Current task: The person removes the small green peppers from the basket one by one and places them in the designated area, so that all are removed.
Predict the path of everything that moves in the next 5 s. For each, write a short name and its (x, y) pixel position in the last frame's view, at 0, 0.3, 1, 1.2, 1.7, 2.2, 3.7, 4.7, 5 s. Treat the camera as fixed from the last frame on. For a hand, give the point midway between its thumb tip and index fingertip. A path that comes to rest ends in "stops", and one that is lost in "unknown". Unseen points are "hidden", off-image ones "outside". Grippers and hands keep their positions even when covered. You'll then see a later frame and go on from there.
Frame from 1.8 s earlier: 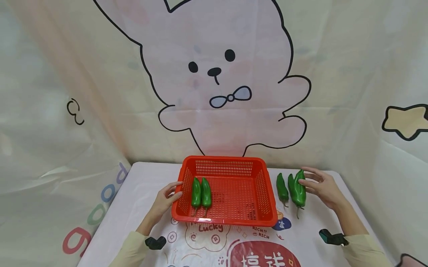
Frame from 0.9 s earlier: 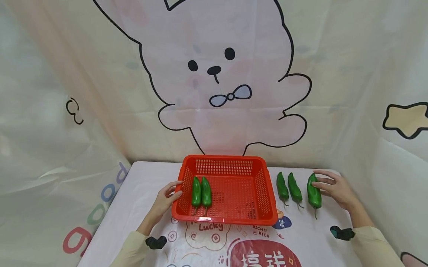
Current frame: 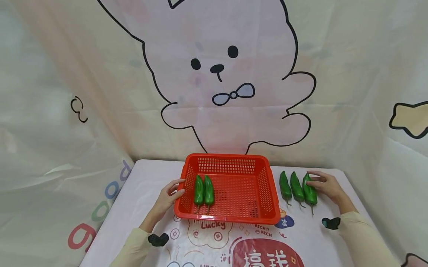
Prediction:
right hand: (312, 178) (311, 178) (322, 176) (322, 175) (315, 173) (305, 172) (246, 164) (227, 170) (220, 171)

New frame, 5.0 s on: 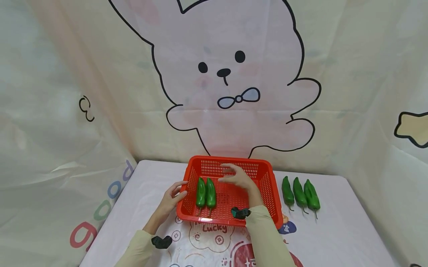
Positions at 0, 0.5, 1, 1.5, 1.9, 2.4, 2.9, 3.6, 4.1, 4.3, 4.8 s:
green pepper: (211, 194) (211, 194) (211, 194) (211, 194) (210, 195) (211, 193) (215, 184) (220, 177) (221, 174) (225, 172) (238, 167)
right hand: (223, 174) (217, 178) (213, 183) (211, 185) (210, 184) (212, 182) (218, 172) (222, 164) (226, 162) (229, 161) (243, 156)

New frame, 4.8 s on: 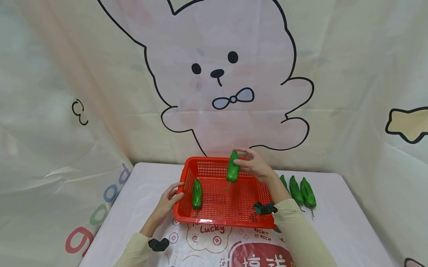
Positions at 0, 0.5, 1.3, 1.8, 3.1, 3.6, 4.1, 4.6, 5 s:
green pepper: (233, 167) (246, 168) (274, 176) (297, 182) (320, 193) stops
right hand: (238, 156) (250, 158) (279, 165) (301, 172) (325, 183) (327, 188) (326, 186) (326, 185) (328, 181)

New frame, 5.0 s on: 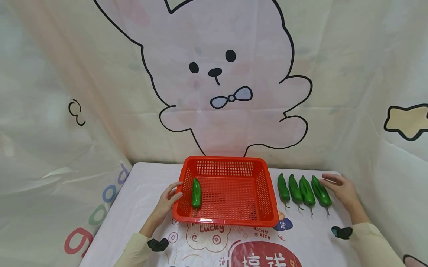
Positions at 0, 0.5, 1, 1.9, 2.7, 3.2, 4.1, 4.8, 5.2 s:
right hand: (327, 179) (316, 175) (299, 172) (264, 163) (237, 165) (225, 168) (206, 175) (200, 179) (199, 181)

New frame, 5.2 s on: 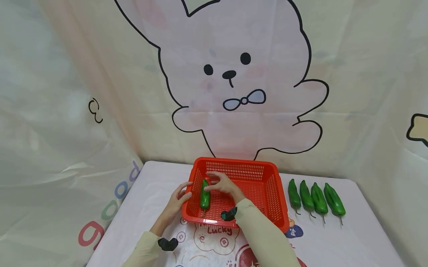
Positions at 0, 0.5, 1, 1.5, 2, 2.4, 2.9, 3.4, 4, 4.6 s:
green pepper: (205, 195) (205, 196) (204, 196) (205, 196) (205, 193) (205, 185) (207, 177) (211, 175) (225, 170) (238, 172)
right hand: (209, 182) (205, 185) (206, 186) (204, 186) (205, 183) (206, 175) (209, 168) (213, 165) (227, 160) (239, 162)

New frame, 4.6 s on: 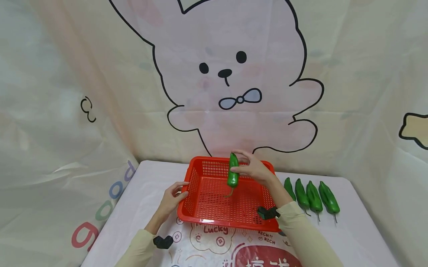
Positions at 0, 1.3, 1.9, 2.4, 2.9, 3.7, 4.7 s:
green pepper: (233, 171) (295, 186) (324, 199) (343, 203) (353, 202) (345, 201) (344, 201)
right hand: (235, 161) (300, 174) (331, 189) (348, 194) (355, 195) (349, 194) (347, 195)

